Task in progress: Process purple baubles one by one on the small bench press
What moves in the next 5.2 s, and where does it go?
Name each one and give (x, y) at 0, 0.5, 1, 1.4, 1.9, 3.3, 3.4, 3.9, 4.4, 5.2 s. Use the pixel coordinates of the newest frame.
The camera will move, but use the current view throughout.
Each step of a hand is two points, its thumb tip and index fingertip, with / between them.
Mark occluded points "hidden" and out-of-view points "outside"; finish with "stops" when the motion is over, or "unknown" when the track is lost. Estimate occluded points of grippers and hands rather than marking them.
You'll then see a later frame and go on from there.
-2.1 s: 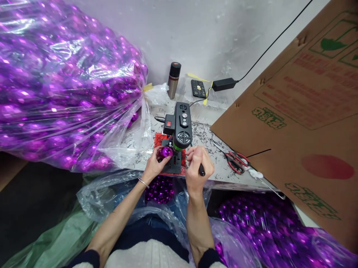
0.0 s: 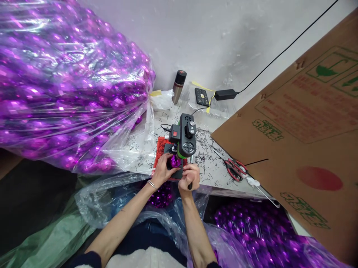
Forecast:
shiny purple bauble: (176, 162) (166, 182) hidden hidden hidden hidden hidden hidden hidden hidden
shiny purple bauble: hidden hidden hidden (137, 124) (169, 159) (175, 162) (175, 161) (175, 160) (170, 180) hidden
black bench press lever handle: (190, 181) (195, 181) (194, 181) (197, 181) (205, 174) (193, 180) (193, 181) (192, 180) (196, 181) (196, 181)
left hand: (177, 167)/(172, 155) (157, 155)/(157, 147) (148, 113)/(143, 117) (136, 119)/(138, 122) (172, 165)/(165, 155) (176, 168)/(172, 156) (176, 168)/(172, 156) (176, 166)/(172, 155) (143, 139)/(143, 134) (144, 132)/(139, 123)
right hand: (192, 174)/(182, 177) (197, 170)/(186, 176) (194, 171)/(183, 176) (197, 168)/(186, 175) (205, 159)/(193, 169) (194, 173)/(183, 175) (194, 173)/(183, 175) (195, 172)/(184, 176) (197, 169)/(186, 176) (197, 169)/(185, 175)

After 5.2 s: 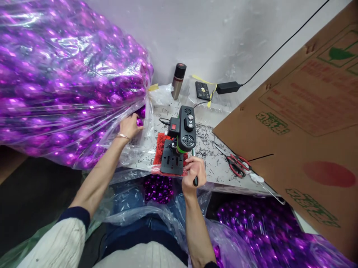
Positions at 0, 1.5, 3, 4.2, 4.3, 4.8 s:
shiny purple bauble: (139, 122) (174, 157) (174, 159) hidden hidden hidden
shiny purple bauble: (143, 112) (143, 112) (143, 112) (143, 129) (146, 137) (168, 155)
black bench press lever handle: (195, 176) (200, 174) (199, 174) (195, 176) (197, 175) (202, 172)
left hand: (143, 128)/(138, 120) (179, 164)/(174, 150) (178, 168)/(174, 153) (137, 119)/(145, 126) (139, 127)/(149, 134) (173, 161)/(166, 150)
right hand: (196, 165)/(184, 171) (199, 160)/(187, 168) (198, 162)/(187, 169) (195, 165)/(184, 171) (196, 163)/(185, 170) (201, 158)/(189, 165)

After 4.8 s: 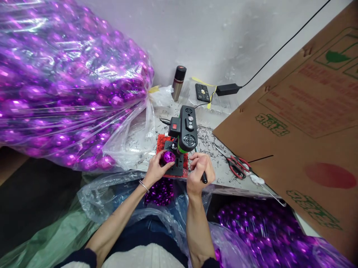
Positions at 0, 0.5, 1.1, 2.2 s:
shiny purple bauble: (169, 156) (175, 158) stops
black bench press lever handle: (202, 173) (201, 175) (194, 176) (192, 176)
left hand: (173, 162)/(167, 151) (179, 163)/(174, 151) stops
right hand: (202, 159)/(189, 166) (201, 161)/(188, 167) (195, 169)/(183, 171) (194, 169)/(184, 171)

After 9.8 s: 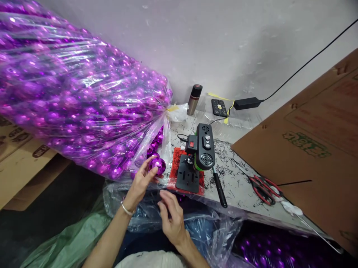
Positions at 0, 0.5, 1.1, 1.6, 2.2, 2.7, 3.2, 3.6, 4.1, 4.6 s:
shiny purple bauble: (158, 166) (171, 189) (175, 173) (184, 172) (188, 172) (190, 173) (191, 173) (191, 173) (187, 181) hidden
black bench press lever handle: (220, 190) (220, 190) (220, 190) (220, 190) (220, 190) (214, 196) (210, 197) (210, 197) (220, 196) (215, 198)
left hand: (157, 166)/(156, 156) (166, 185)/(170, 183) (176, 171)/(175, 164) (187, 177)/(181, 165) (192, 178)/(187, 164) (193, 179)/(188, 165) (194, 180)/(189, 165) (195, 181)/(190, 166) (192, 192)/(189, 174) (160, 152)/(154, 154)
right hand: (163, 206)/(158, 193) (173, 202)/(178, 187) (170, 214)/(167, 203) (175, 216)/(171, 204) (210, 209)/(217, 198) (211, 185)/(203, 190) (211, 191)/(200, 193) (211, 192)/(200, 193) (217, 181)/(206, 190) (213, 184)/(203, 191)

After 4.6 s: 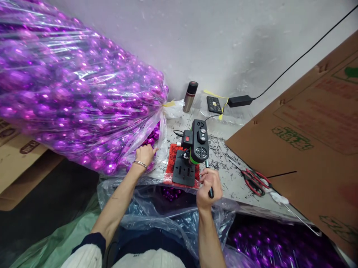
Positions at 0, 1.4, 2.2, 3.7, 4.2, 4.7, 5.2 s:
shiny purple bauble: hidden (185, 168) (187, 169) (187, 169) (190, 183) hidden hidden
shiny purple bauble: hidden hidden hidden hidden (152, 152) (170, 157) (185, 166)
black bench press lever handle: (210, 188) (213, 187) (208, 190) (210, 186) (209, 187) (211, 186) (219, 183)
left hand: (157, 148)/(151, 150) (188, 175)/(184, 162) (189, 176)/(186, 162) (190, 177)/(187, 162) (155, 152)/(151, 148) (168, 154)/(170, 151) (186, 172)/(182, 161)
right hand: (209, 175)/(199, 183) (210, 174)/(201, 180) (207, 179)/(197, 181) (210, 175)/(200, 181) (207, 176)/(197, 184) (210, 174)/(199, 182) (215, 167)/(206, 178)

